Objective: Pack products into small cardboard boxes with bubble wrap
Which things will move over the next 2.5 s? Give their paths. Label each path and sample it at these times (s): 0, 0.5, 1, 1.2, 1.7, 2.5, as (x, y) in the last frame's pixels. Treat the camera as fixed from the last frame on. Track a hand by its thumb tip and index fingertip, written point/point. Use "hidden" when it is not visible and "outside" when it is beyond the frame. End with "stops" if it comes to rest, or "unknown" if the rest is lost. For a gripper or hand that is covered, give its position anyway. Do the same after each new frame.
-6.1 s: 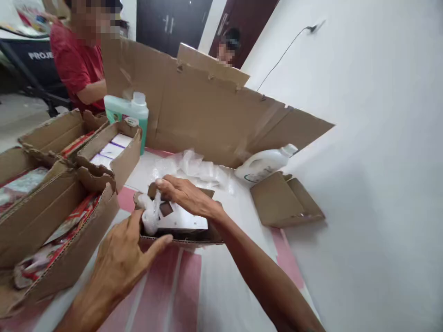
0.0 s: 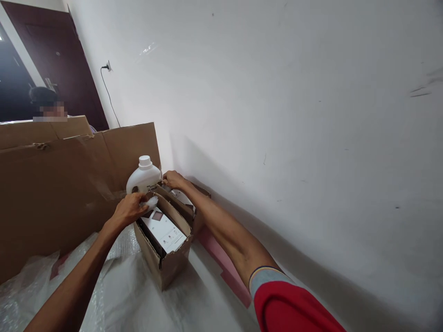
crumpled bubble wrap wad: (151, 202) (149, 205) (146, 205) (144, 206) (146, 199) (165, 238)
left hand: (146, 207)/(148, 204) (145, 206)/(147, 201) (143, 209)/(145, 203) (144, 209)/(142, 203) (147, 203)/(145, 200) (160, 230)/(160, 235)
right hand: (162, 187)/(164, 183) (165, 190)/(167, 184) (175, 199)/(176, 195) (171, 196)/(171, 190) (179, 191)/(175, 191) (174, 227)/(169, 233)

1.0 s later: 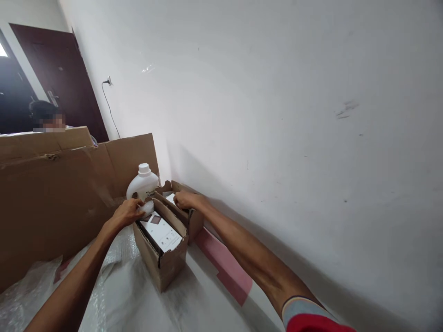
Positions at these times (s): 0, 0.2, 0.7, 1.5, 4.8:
cardboard box holding a white carton: (161, 243) (163, 244) (162, 249) (162, 254) (142, 263)
crumpled bubble wrap wad: (147, 207) (147, 208) (148, 199) (163, 232) (158, 230)
left hand: (143, 213)/(145, 207) (145, 213)/(142, 208) (147, 206)/(145, 204) (159, 231)/(159, 236) unknown
right hand: (173, 203)/(174, 200) (169, 200)/(169, 195) (176, 194)/(173, 195) (172, 228)/(167, 234) unknown

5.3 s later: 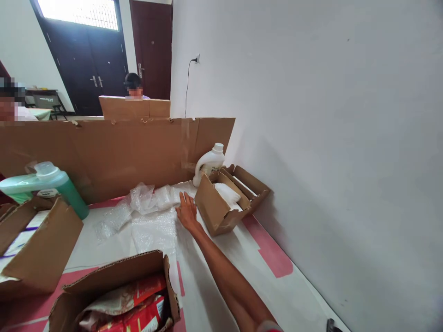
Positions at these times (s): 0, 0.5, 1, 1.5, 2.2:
bubble wrap sheet: (181, 195) (183, 191) (215, 257) outside outside
right hand: (178, 209)/(179, 197) (184, 195)/(187, 202) (244, 243)/(241, 244) outside outside

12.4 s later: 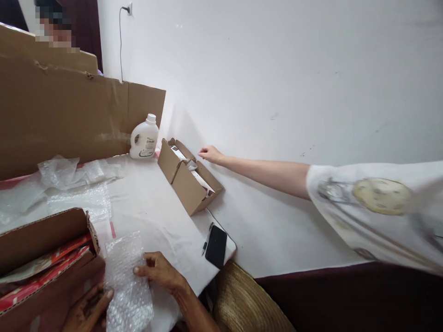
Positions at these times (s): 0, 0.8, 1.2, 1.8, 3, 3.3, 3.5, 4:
bubble wrap sheet: (127, 281) (116, 321) (126, 302) (127, 276) (130, 285) (85, 273) outside (24, 295)
left hand: (109, 295)/(108, 291) (99, 321)/(104, 312) outside/(108, 304) (121, 291)/(121, 284) (117, 305)/(118, 289) (43, 314)/(41, 295) outside outside
right hand: (135, 271)/(133, 275) (119, 301)/(119, 299) (132, 291)/(137, 277) (139, 280)/(138, 268) (134, 287)/(136, 280) (86, 267)/(70, 254) outside (32, 278)/(35, 282)

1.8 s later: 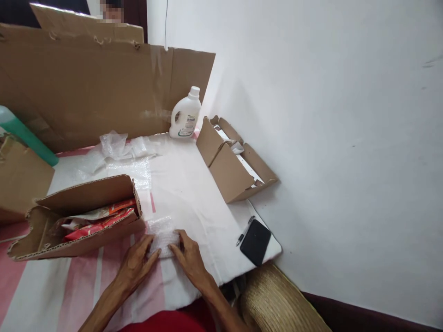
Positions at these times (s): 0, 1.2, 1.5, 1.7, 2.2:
bubble wrap sheet: (163, 239) (164, 247) (129, 229) (61, 206) (93, 230)
left hand: (157, 249)/(158, 243) (153, 258)/(155, 246) (100, 250)/(98, 236) (21, 227)/(27, 212) (63, 223)/(67, 230)
right hand: (172, 245)/(172, 235) (168, 250)/(170, 245) (130, 225)/(117, 210) (72, 207)/(63, 204) (97, 220)/(99, 223)

